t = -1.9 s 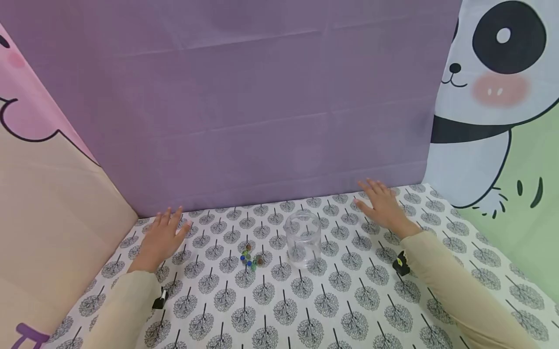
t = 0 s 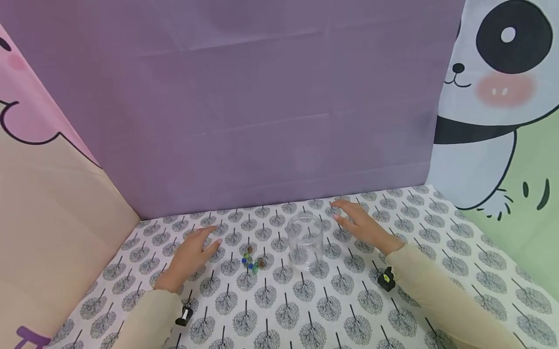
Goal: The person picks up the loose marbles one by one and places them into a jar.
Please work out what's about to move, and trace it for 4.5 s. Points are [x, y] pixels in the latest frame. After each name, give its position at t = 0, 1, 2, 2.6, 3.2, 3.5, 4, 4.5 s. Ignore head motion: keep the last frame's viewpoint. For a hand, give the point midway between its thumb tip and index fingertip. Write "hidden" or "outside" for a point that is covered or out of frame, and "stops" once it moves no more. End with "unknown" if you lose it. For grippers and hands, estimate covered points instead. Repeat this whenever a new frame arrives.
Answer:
left hand: [213, 231] [223, 235] [235, 251] [237, 254] stops
right hand: [323, 209] [311, 215] [300, 228] stops

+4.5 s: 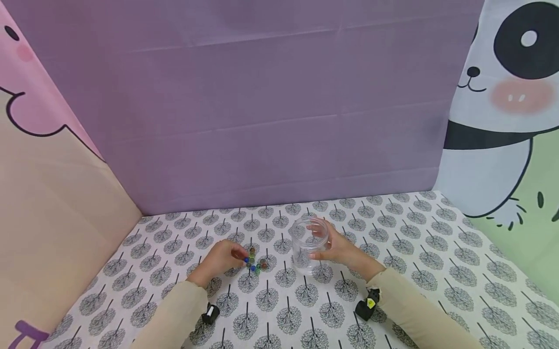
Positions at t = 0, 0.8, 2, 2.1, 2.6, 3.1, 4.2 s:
blue glass marble: [246, 260] [246, 260] [250, 250] [250, 249] [256, 246] [261, 242] [271, 239]
left hand: [240, 259] [240, 260] [245, 248] [245, 248] [250, 245] [255, 243] [264, 240]

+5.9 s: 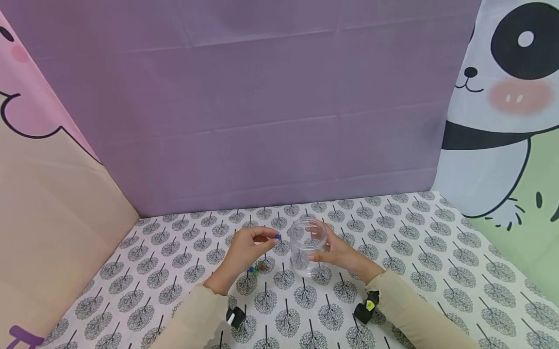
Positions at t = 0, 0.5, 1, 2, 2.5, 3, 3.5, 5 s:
blue glass marble: [278, 237] [279, 234] [285, 233] [288, 231] [289, 229] stops
left hand: [271, 237] [272, 235] [277, 234] [281, 231] [282, 230] stops

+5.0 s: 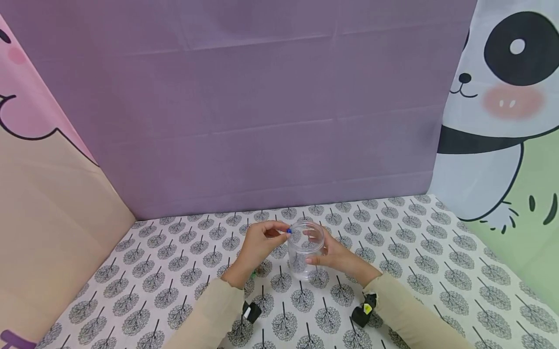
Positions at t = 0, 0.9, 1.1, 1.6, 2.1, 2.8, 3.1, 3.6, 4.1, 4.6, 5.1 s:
blue glass marble: [289, 231] [297, 273] stops
left hand: [283, 232] [281, 233] [276, 234] [268, 240] [260, 243] [248, 244] [245, 245] [244, 245] stops

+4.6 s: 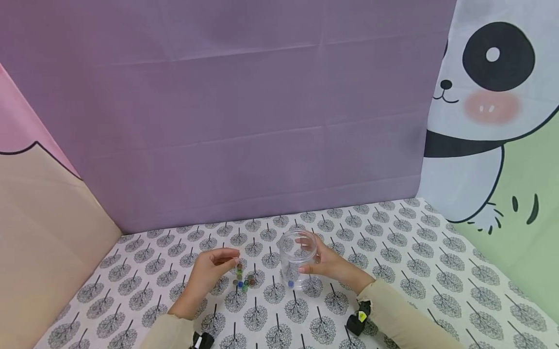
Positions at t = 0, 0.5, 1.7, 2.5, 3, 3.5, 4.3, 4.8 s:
left hand: [232, 255] [232, 257] [233, 266] [231, 275] [229, 278] stops

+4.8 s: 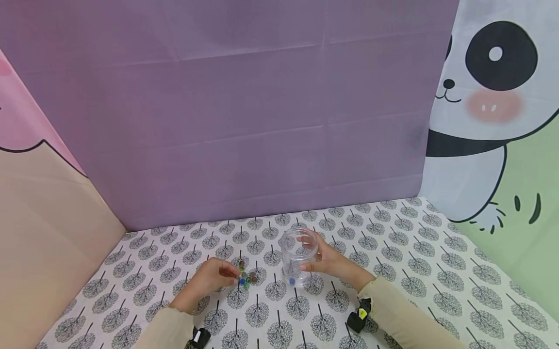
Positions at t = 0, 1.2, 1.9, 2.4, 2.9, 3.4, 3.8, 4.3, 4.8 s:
clear glass marble: [238, 278] [243, 265] [246, 260] [250, 254] [258, 251] [266, 247] [273, 245] [276, 244] [280, 242]
left hand: [231, 277] [237, 263] [240, 258] [244, 253] [253, 250] [259, 246] [266, 245] [269, 243] [273, 240]

